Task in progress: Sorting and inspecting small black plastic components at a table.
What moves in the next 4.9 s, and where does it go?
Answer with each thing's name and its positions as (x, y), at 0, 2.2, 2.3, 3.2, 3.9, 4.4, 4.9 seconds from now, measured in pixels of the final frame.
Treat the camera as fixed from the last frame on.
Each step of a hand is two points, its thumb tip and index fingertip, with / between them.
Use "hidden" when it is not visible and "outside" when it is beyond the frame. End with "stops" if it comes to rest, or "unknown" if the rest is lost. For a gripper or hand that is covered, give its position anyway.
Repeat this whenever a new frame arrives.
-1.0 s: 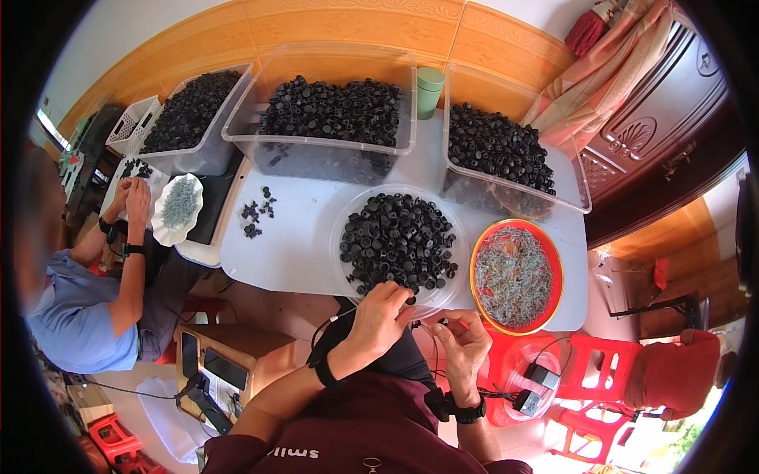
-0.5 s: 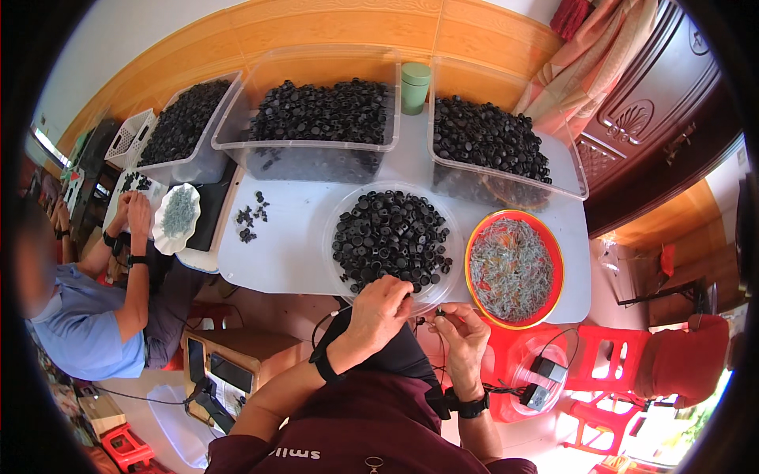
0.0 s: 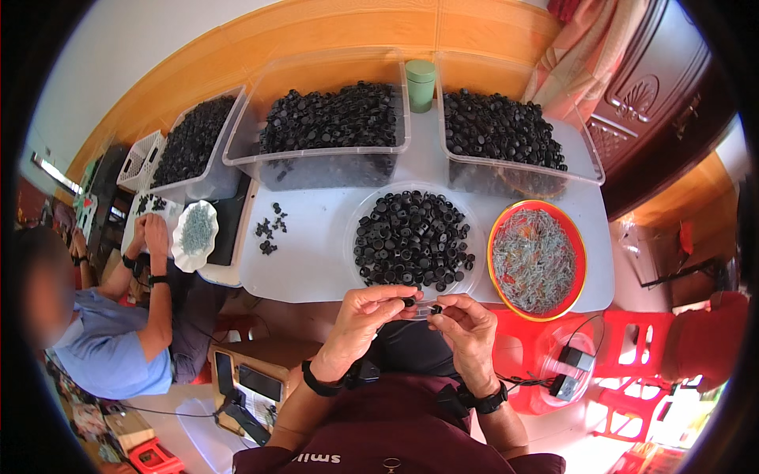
small black plastic cap with metal pin: (435, 309) (406, 312) (406, 312) (408, 315) (424, 313) stops
round black plastic cap: (408, 301) (399, 311) (399, 311) (403, 313) (420, 311) stops
left hand: (403, 304)/(412, 289) (395, 320)/(398, 300) (395, 320)/(398, 300) (392, 319)/(398, 304) (410, 317)/(416, 303) stops
right hand: (436, 318)/(440, 303) (404, 322)/(412, 310) (404, 322)/(412, 310) (407, 325)/(416, 317) (422, 322)/(432, 315) stops

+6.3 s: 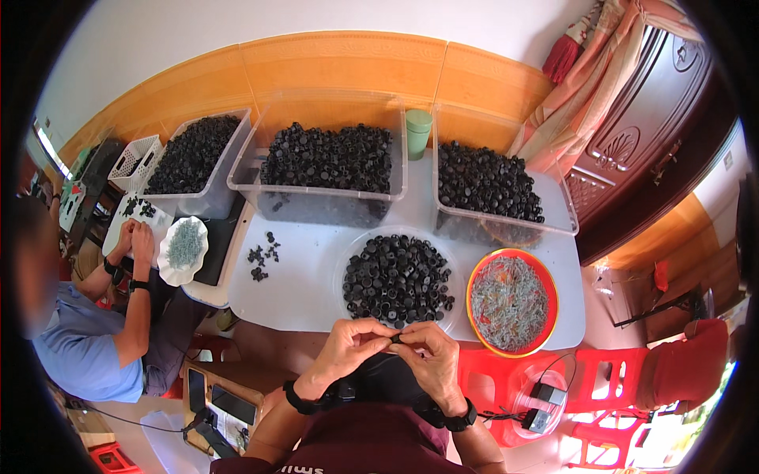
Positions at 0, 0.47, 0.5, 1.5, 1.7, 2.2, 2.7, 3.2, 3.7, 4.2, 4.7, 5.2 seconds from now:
small black plastic cap: hidden hidden hidden hidden hidden (408, 314) (391, 340) (388, 339) (390, 339) (391, 337) (391, 338) (394, 345)
thin metal pin: hidden hidden hidden hidden hidden hidden hidden hidden hidden (481, 313) (400, 337) (398, 344)
left hand: (387, 340)/(396, 334) (387, 335)/(398, 330) (386, 334)/(397, 329) (354, 326)/(360, 316) (353, 328)/(360, 319) (358, 329)/(366, 321) (383, 338)/(392, 327) (379, 335)/(387, 332) (382, 336)/(390, 329) (379, 333)/(387, 327) (383, 338)/(389, 329) (389, 347)/(394, 338)
right hand: (393, 346)/(402, 338) (392, 339)/(401, 328) (392, 338)/(401, 328) (469, 266)/(472, 252) (434, 316)/(435, 308) (410, 317)/(409, 306) (396, 344)/(392, 332) (497, 322)/(501, 315) (505, 317)/(505, 305) (485, 317)/(479, 310) (404, 347)/(407, 333) (405, 348)/(408, 338)

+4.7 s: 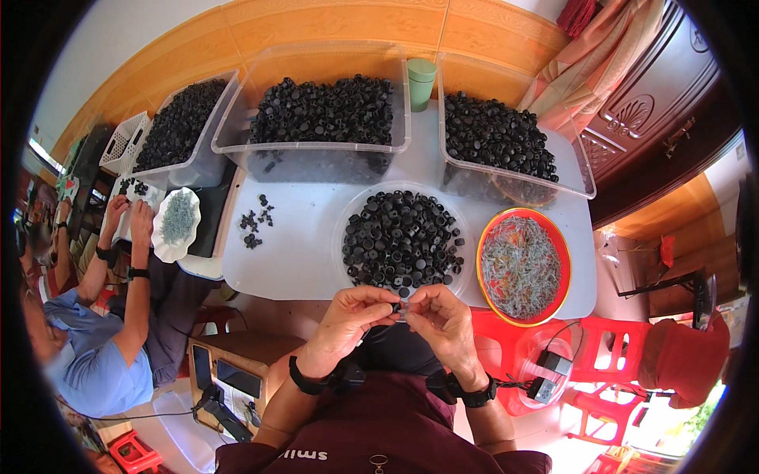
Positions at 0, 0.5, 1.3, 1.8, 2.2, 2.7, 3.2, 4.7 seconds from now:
small black plastic cap: (395, 307) (398, 313) (404, 321) (445, 310) (446, 307) (436, 305) (404, 313) (403, 314)
round black plastic cap: hidden hidden hidden hidden hidden (398, 296) (391, 305) (394, 311)
left hand: (386, 307)/(393, 297) (393, 316)/(398, 306) (394, 318)/(401, 312) (407, 305)/(407, 291) (406, 301)/(412, 289) (394, 303)/(400, 289) (380, 308)/(391, 292) (386, 315)/(394, 298)
right hand: (409, 316)/(412, 301) (410, 317)/(413, 307) (405, 327)/(411, 318) (437, 316)/(446, 309) (442, 314)/(449, 304) (433, 314)/(439, 301) (402, 322)/(408, 305) (399, 323)/(414, 315)

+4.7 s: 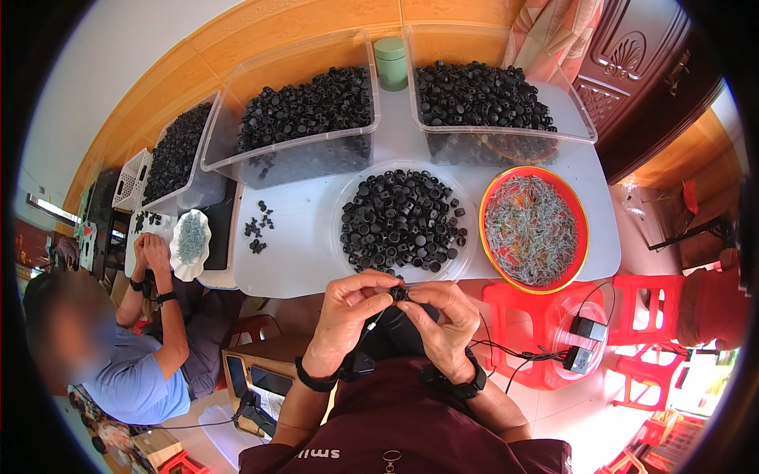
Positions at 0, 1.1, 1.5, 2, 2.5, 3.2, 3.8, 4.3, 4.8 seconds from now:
right hand: (401, 305)/(414, 295) (404, 309)/(412, 298) (400, 310)/(410, 300) (400, 306)/(408, 294) (398, 304)/(403, 294) (395, 303)/(399, 292) (397, 297)/(403, 287) (399, 288)/(402, 280) (398, 289)/(400, 281)

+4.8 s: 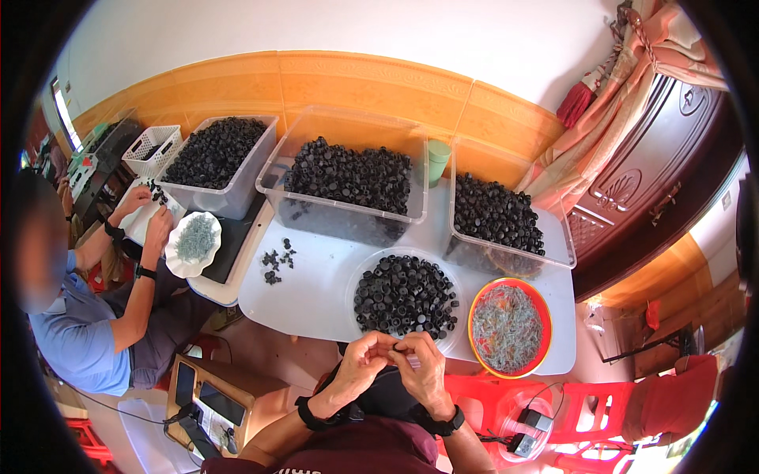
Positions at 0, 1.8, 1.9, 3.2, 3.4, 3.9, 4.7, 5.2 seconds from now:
small black plastic cap: hidden (396, 344) (396, 344) (390, 348) (390, 350) (394, 356) (395, 361) (408, 363)
thin metal pin: hidden hidden hidden hidden (490, 321) (400, 354) hidden hidden
left hand: (390, 356)/(397, 342) (370, 345)/(377, 338) (372, 345)/(378, 338) (383, 351)/(387, 341) (383, 353)/(387, 341) (385, 357)/(391, 346) (389, 361)/(391, 356) (399, 359)/(402, 357)
right hand: (393, 352)/(399, 345) (399, 348)/(398, 340) (400, 348)/(399, 340) (495, 332)/(497, 320) (491, 332)/(490, 323) (404, 355)/(402, 350) (400, 367)/(402, 357) (407, 368)/(410, 359)

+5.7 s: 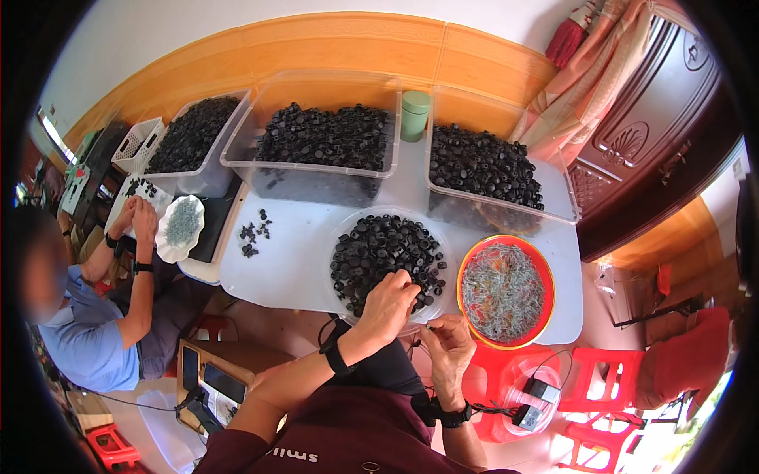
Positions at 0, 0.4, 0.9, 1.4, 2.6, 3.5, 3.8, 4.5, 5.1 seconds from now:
small black plastic cap: (429, 327) (431, 324) (417, 323) (393, 326) (394, 328) (389, 336) stops
round black plastic cap: hidden (405, 297) (389, 315) (386, 321) (389, 325) (385, 329) (391, 329) stops
left hand: (412, 302)/(419, 289) (411, 304)/(411, 291) (384, 313)/(395, 303) (375, 318)/(386, 309) (382, 332)/(391, 316) (375, 331)/(386, 317) unknown
right hand: (425, 330)/(432, 322) (428, 330)/(435, 322) (414, 331)/(421, 318) (391, 334)/(398, 323) (392, 337)/(400, 325) (387, 342)/(399, 338) stops

